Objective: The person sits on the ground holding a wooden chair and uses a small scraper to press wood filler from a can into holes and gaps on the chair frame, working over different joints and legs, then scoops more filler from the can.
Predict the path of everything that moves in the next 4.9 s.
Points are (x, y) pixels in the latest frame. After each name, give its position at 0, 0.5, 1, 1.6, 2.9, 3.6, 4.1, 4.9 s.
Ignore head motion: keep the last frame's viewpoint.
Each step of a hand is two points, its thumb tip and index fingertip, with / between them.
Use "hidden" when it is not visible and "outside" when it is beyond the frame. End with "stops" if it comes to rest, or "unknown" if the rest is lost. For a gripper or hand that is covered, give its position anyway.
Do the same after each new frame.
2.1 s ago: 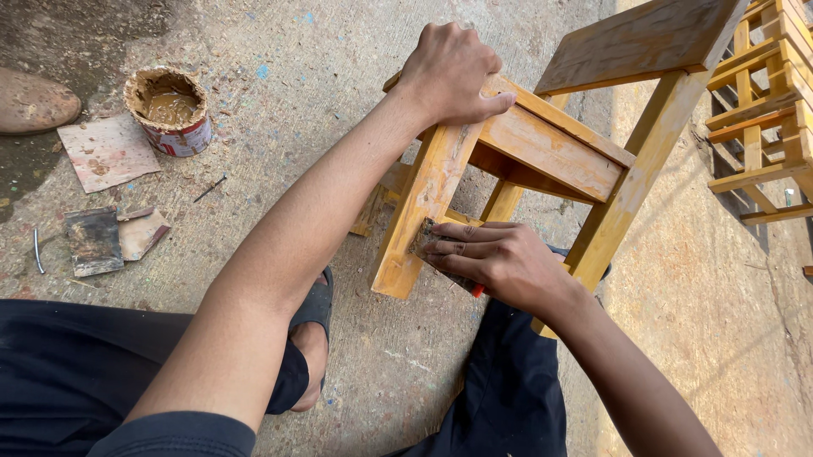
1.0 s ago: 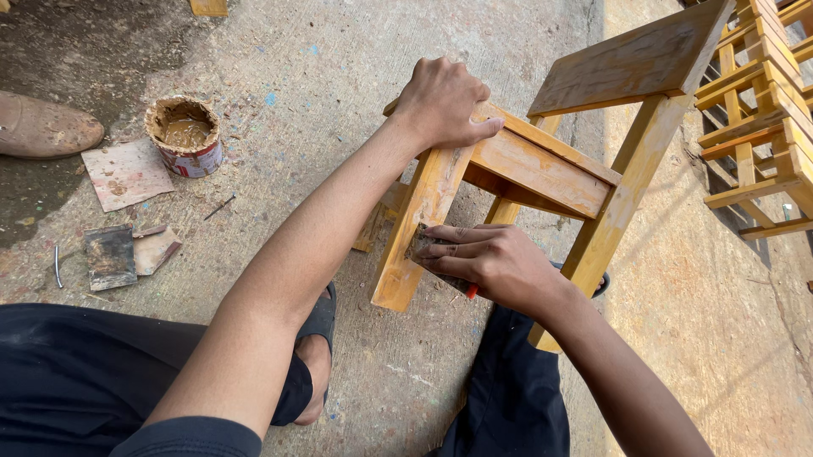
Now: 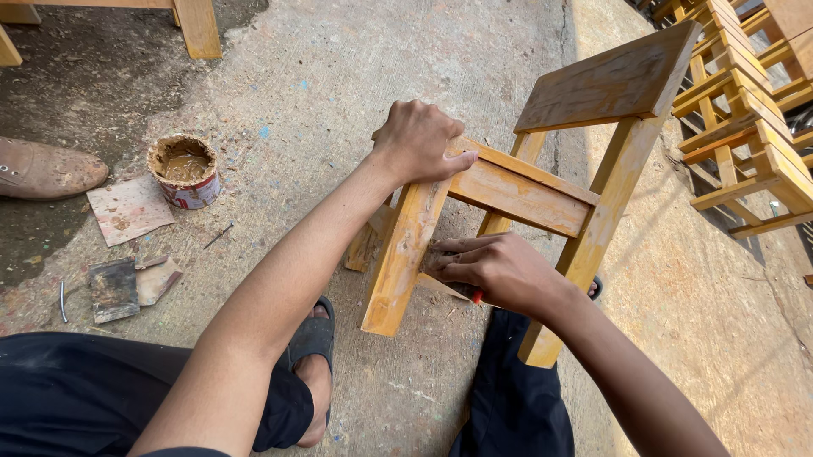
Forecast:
small yellow wooden chair: (518, 193) (514, 215) (505, 232) (501, 240) (504, 277) (503, 279) (507, 283) (504, 268)
small metal scraper with orange edge: (450, 273) (507, 279) (483, 290) (478, 297) (480, 341) (490, 349) (515, 346) (500, 328)
left hand: (473, 155)/(436, 152) (457, 169)/(432, 168) (417, 187)/(420, 170) (409, 181)/(407, 170) (394, 218)/(405, 217) (381, 260)/(388, 244) (394, 284)/(392, 271) (399, 243)/(404, 244)
right hand: (460, 278)/(438, 272) (498, 282)/(499, 267) (478, 295)/(492, 278) (472, 300)/(485, 284) (478, 342)/(485, 330) (489, 348)/(495, 336) (511, 345)/(515, 333) (501, 332)/(503, 321)

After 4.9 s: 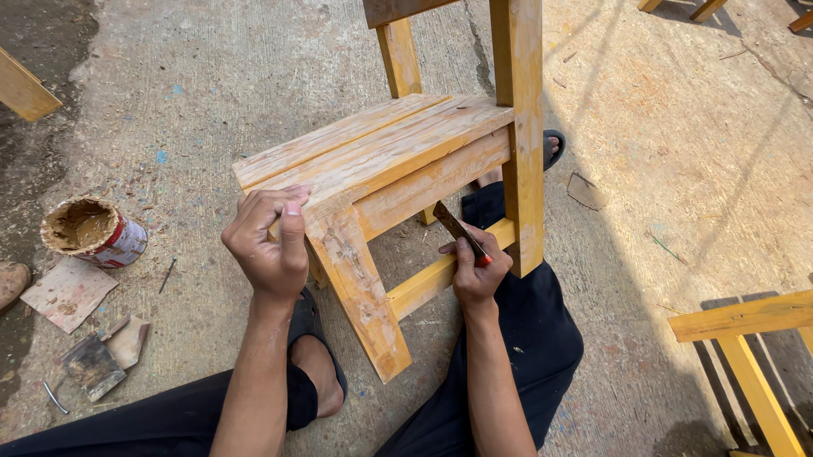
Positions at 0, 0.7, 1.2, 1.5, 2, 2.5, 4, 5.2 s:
small metal scraper with orange edge: (461, 234) (494, 240) (415, 290) (370, 288) (362, 307) (372, 288) (357, 306) (419, 328)
left hand: (292, 202)/(302, 201) (300, 203)/(308, 203) (305, 206)/(319, 201) (305, 211)/(322, 205) (307, 228)/(325, 210) (309, 236)/(325, 220) (305, 242)/(319, 218) (335, 212)/(305, 227)
right hand: (464, 237)/(461, 226) (500, 244)/(504, 231) (417, 288)/(412, 266) (379, 290)/(367, 252) (378, 324)/(349, 283) (376, 298)/(361, 261) (373, 320)/(346, 278) (413, 330)/(415, 304)

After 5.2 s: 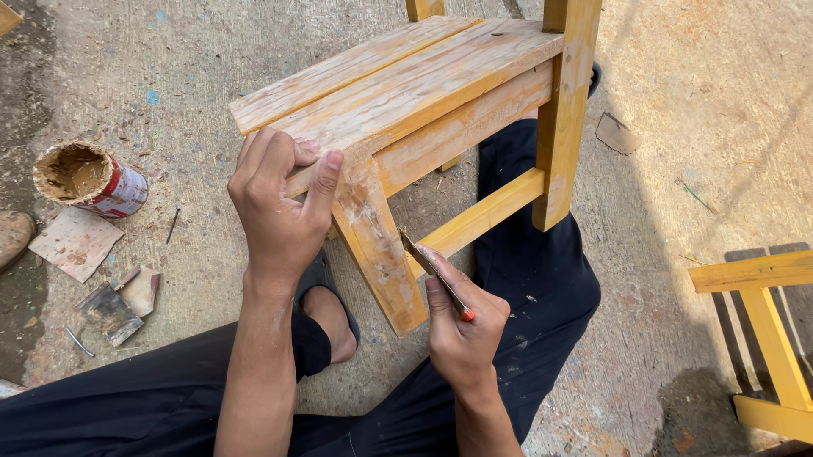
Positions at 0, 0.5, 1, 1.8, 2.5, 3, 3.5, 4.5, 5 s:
small yellow wooden chair: (451, 121) (453, 116) (451, 112) (460, 136) (468, 146) stops
small metal scraper with orange edge: (436, 275) (467, 271) (456, 274) (408, 283) (396, 314) (409, 280) (380, 311) (398, 297) (402, 277)
left hand: (343, 151)/(311, 168) (387, 213)/(329, 138) (380, 211)/(322, 131) (342, 178)/(345, 165) (334, 165)/(356, 168) (331, 169)/(358, 170) (338, 179)/(363, 182) (330, 183)/(357, 184) (325, 177)/(355, 181)
right hand: (429, 278)/(431, 251) (461, 272)/(469, 247) (449, 276)/(455, 250) (406, 283)/(411, 248) (397, 307)/(398, 279) (406, 281)/(413, 246) (378, 313)/(381, 275) (398, 300)/(399, 261) (395, 277)/(398, 243)

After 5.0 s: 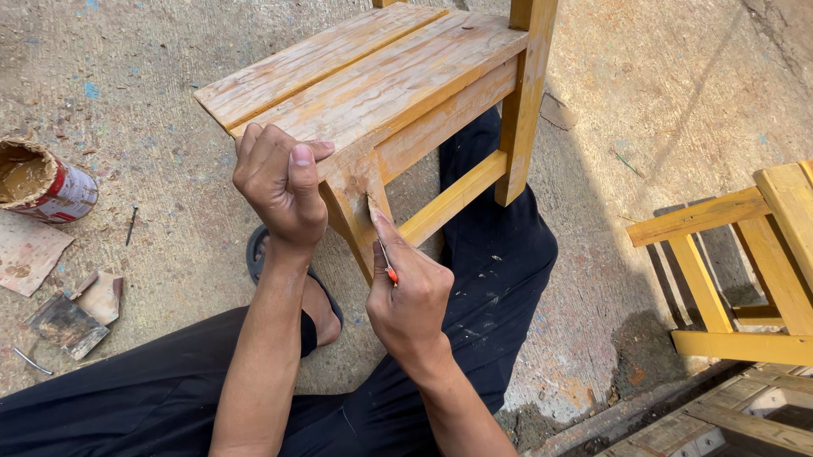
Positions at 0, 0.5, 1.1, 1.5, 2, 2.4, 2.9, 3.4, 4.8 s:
small yellow wooden chair: (438, 112) (428, 99) (412, 75) (397, 90) (401, 68) (398, 55) (388, 35) (391, 41) (381, 33)
small metal scraper with orange edge: (382, 241) (412, 255) (428, 255) (354, 250) (337, 258) (389, 232) (412, 220) (389, 220) (366, 195)
left hand: (301, 146)/(329, 152) (297, 130)/(317, 137) (283, 97)/(274, 113) (270, 82)/(259, 94) (272, 78)/(258, 86) (268, 77)/(256, 84) (257, 60)/(249, 65) (259, 69)/(248, 72) (245, 66)/(232, 73)
right hand: (376, 243)/(377, 208) (409, 259)/(407, 232) (424, 255)/(423, 235) (365, 271)/(355, 223) (351, 282)/(336, 234) (388, 235)/(383, 211) (453, 202)/(410, 208) (382, 244)/(384, 199) (379, 218)/(343, 201)

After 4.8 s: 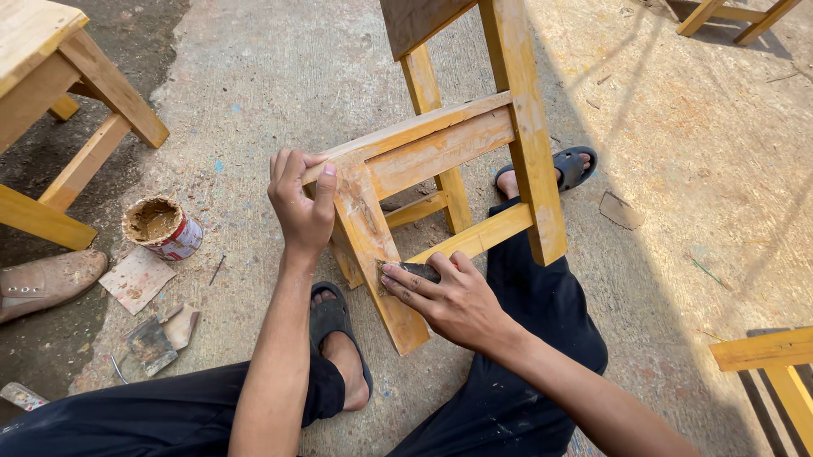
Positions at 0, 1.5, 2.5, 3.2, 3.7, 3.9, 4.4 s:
small yellow wooden chair: (438, 146) (443, 157) (446, 161) stops
small metal scraper with orange edge: (409, 273) (419, 274) (425, 285) (433, 253) (430, 267) (434, 254) (433, 249)
left hand: (331, 165)/(320, 169) (340, 178)/(329, 177) (348, 181)/(335, 177) (347, 182)/(334, 177) (349, 184)/(334, 179) stops
right hand: (417, 296)/(388, 276) (437, 297)/(399, 286) (437, 307)/(404, 288) (404, 285)/(444, 227) (387, 305)/(445, 239) (392, 285)/(452, 230) (389, 280)/(450, 221)

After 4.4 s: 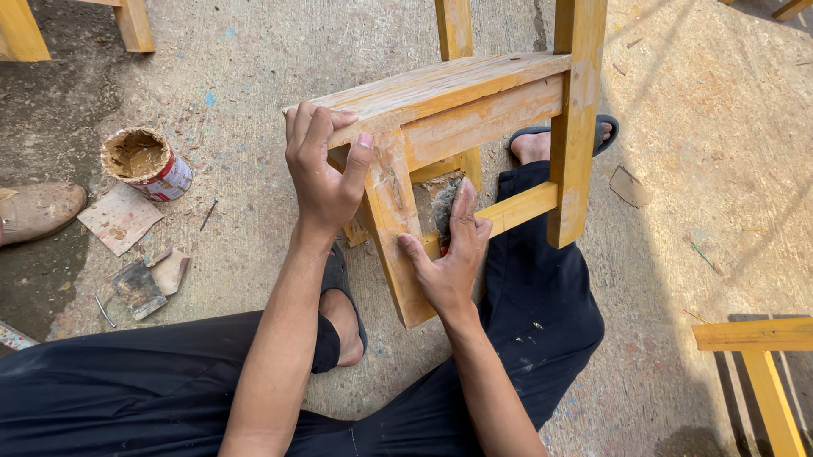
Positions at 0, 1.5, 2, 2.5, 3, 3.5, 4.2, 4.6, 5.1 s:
small yellow wooden chair: (478, 117) (479, 114) (477, 116) (476, 118) (480, 119) (479, 122) (479, 125) (470, 124) (461, 126)
small metal scraper with orange edge: (446, 212) (469, 208) (456, 211) (445, 220) (435, 227) (445, 225) (536, 235) (623, 184) (615, 214)
left hand: (366, 137)/(351, 129) (358, 139)/(345, 127) (353, 143)/(342, 130) (357, 145)/(346, 133) (359, 142)/(346, 134) (363, 145)/(350, 136) (346, 143)/(347, 144) (320, 119)/(327, 149) (289, 72)/(306, 125)
right hand: (396, 241)/(467, 183) (412, 231)/(488, 186) (403, 228)/(478, 189) (393, 242)/(471, 199) (388, 248)/(460, 200) (389, 256)/(470, 202) (535, 252)/(540, 226) (615, 185)/(618, 176) (608, 218)/(605, 212)

